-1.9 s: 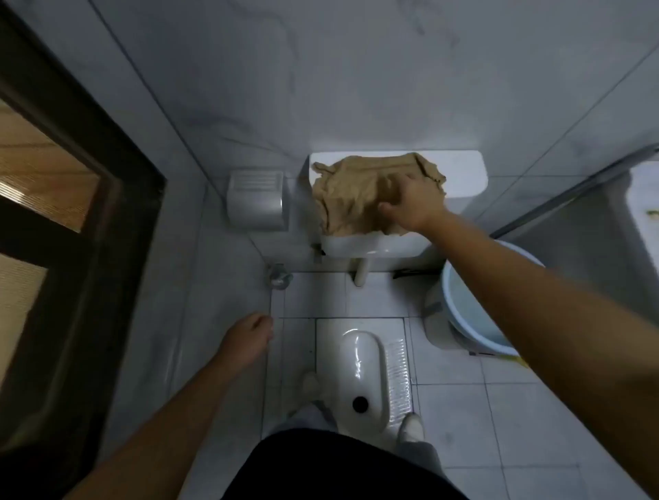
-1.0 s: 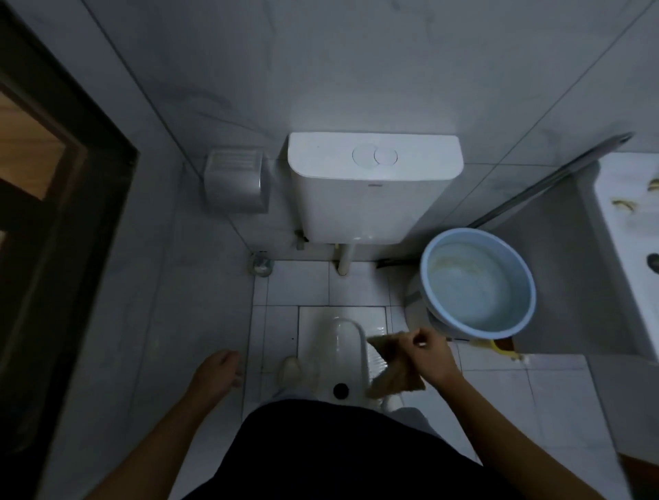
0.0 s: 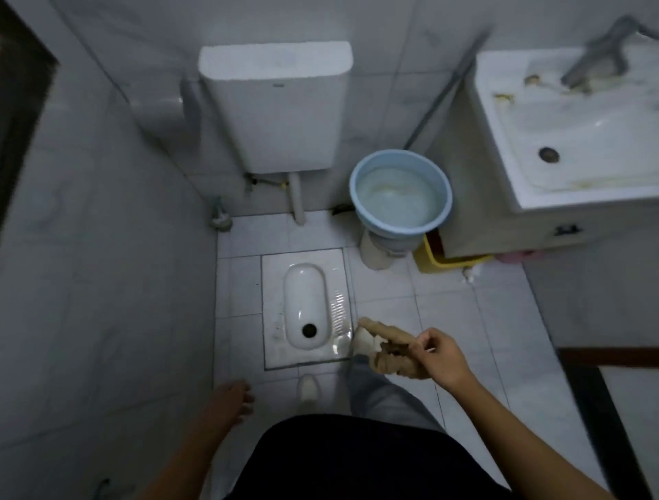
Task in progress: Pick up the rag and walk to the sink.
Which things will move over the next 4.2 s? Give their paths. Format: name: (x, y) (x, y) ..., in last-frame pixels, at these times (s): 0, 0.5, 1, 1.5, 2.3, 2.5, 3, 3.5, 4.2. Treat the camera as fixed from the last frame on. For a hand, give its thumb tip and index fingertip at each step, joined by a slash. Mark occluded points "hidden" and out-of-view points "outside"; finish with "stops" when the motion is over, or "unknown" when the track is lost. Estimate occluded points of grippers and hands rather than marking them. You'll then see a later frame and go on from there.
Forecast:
tan cloth rag: (396, 349) outside (633, 435) outside outside outside outside (598, 147) (565, 171)
left hand: (242, 386)/(250, 397) (392, 371)/(390, 385) (439, 356)/(433, 371) (589, 290)/(581, 302) (568, 254)/(567, 265) (565, 221)/(567, 229) (564, 156)/(561, 167) (576, 134)/(573, 141) (549, 168)/(540, 169)
right hand: (412, 348)/(418, 351) outside outside/(655, 452) outside outside outside outside (607, 141)/(606, 142) (573, 165)/(569, 163)

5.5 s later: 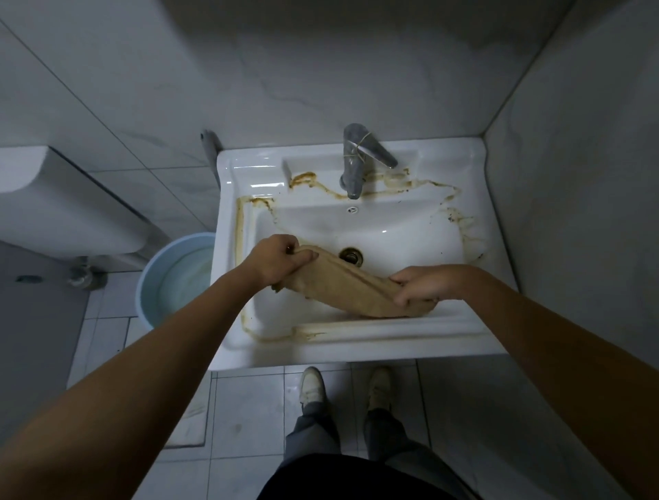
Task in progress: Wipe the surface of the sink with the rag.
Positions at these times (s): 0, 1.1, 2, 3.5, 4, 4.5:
tan cloth rag: (350, 286) (345, 258) (357, 285) (355, 280) (326, 276) (321, 282)
left hand: (315, 252)/(293, 263) (281, 257)/(279, 255) (293, 295)/(291, 294) (314, 287)/(309, 284) (251, 271)/(252, 261) (235, 289)/(238, 280)
right hand: (396, 306)/(383, 301) (407, 255)/(416, 253) (416, 293)/(426, 295) (408, 290)/(411, 291) (339, 272)/(338, 268) (332, 283)/(350, 282)

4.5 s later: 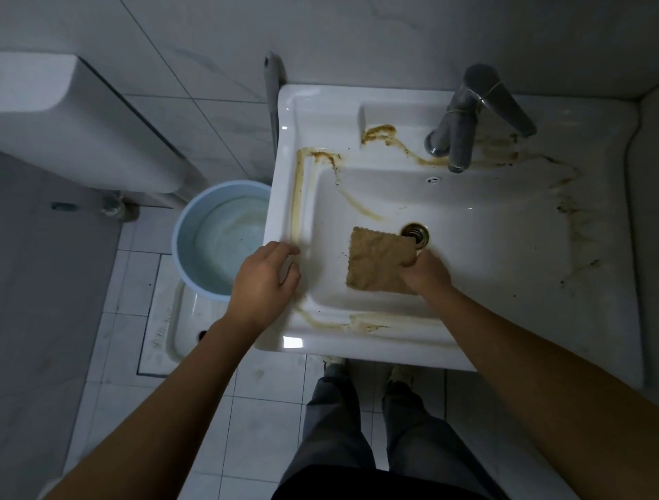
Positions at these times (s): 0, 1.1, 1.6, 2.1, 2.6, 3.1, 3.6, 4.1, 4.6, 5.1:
tan cloth rag: (380, 261) (408, 258) (415, 271) (405, 271) (362, 245) (377, 135) (403, 141) (401, 138) (367, 133) (308, 170)
left hand: (292, 265)/(296, 254) (290, 281)/(288, 262) (298, 287)/(297, 272) (299, 288)/(295, 273) (299, 290)/(294, 270) (299, 289)/(295, 272) (300, 291)/(293, 274) (302, 288)/(290, 266) stops
right hand: (395, 265)/(413, 265) (414, 259)/(412, 257) (432, 266)/(431, 258) (406, 269)/(417, 273) (368, 239)/(371, 227) (379, 154)/(388, 125) (407, 169)/(407, 143) (403, 161)/(403, 137) (358, 158)/(365, 135) (316, 194)/(308, 167)

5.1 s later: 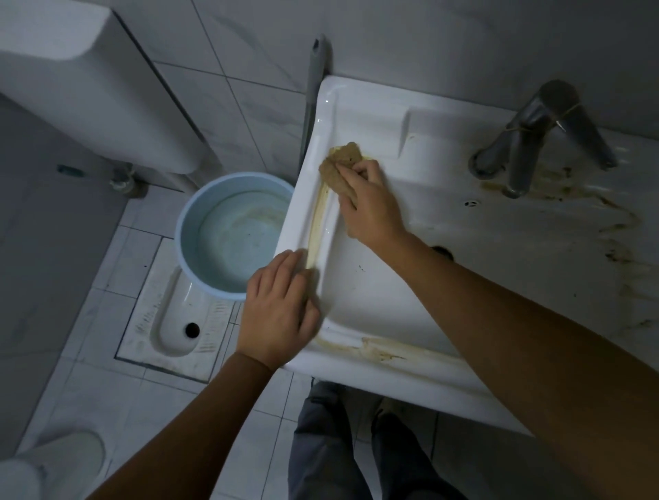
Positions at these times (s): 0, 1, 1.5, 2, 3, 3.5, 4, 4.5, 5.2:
tan cloth rag: (340, 170) (333, 170) (346, 145) (318, 210) (324, 301) (324, 316) (334, 332) (480, 358) (451, 355)
left hand: (311, 299)/(305, 272) (304, 328)/(296, 296) (304, 328)/(295, 295) (301, 329)/(292, 297) (278, 368)/(273, 332) (276, 368)/(273, 330) (281, 370)/(277, 333) (334, 378)/(329, 343) (358, 384)/(350, 347)
right hand: (344, 197)/(341, 167) (342, 201)/(335, 170) (362, 163)/(352, 140) (330, 245)/(321, 210) (336, 322)/(325, 294) (344, 346)/(322, 308) (360, 370)/(332, 333) (484, 399)/(483, 363) (457, 397)/(447, 361)

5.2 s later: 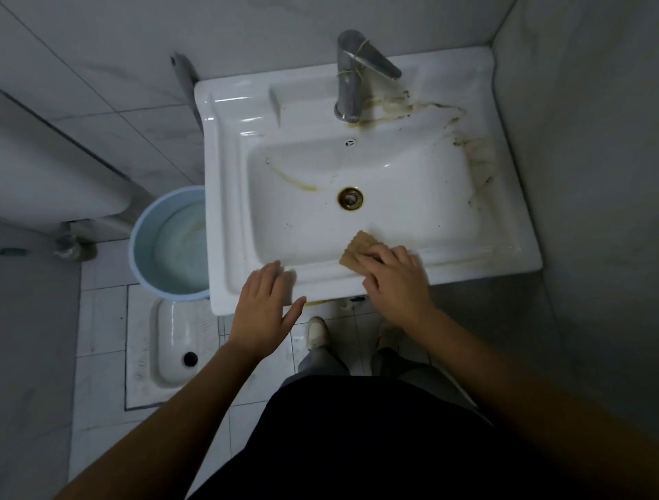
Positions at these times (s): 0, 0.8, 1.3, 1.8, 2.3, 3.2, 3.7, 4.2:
tan cloth rag: (358, 252) (462, 239) (472, 190) (444, 118) (453, 156) (383, 102) (398, 103) (363, 100)
left hand: (300, 298)/(288, 277) (374, 275)/(359, 263) stops
right hand: (370, 276)/(360, 258) (473, 264)/(462, 245) (475, 218)/(473, 194) (456, 142)/(447, 121) (469, 184)/(457, 170) (392, 130)/(384, 100) (412, 130)/(403, 98) (374, 106)/(370, 94)

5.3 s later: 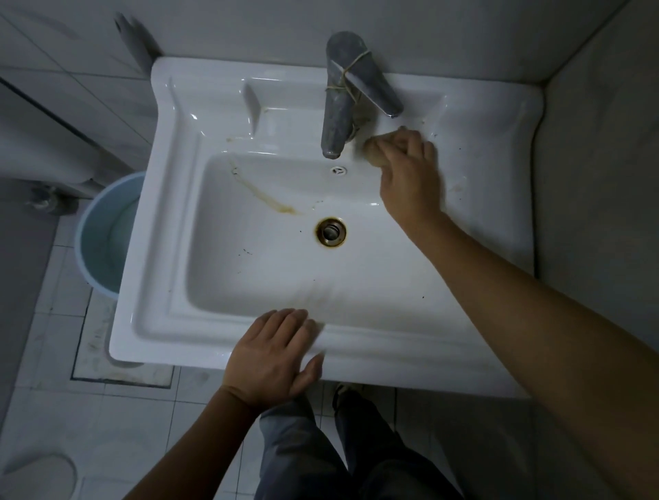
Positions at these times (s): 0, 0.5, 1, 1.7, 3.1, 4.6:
tan cloth rag: (383, 146) (363, 122) (366, 121) (464, 158) (308, 335) (141, 284)
left hand: (321, 353)/(310, 323) (321, 353)/(312, 323) (320, 354)/(311, 323) (318, 352)/(307, 324) (216, 347)/(216, 321) (121, 335)/(106, 305)
right hand: (388, 171)/(381, 147) (370, 137)/(364, 127) (376, 143)/(372, 123) (472, 204)/(460, 166) (298, 376)/(302, 340) (172, 325)/(138, 274)

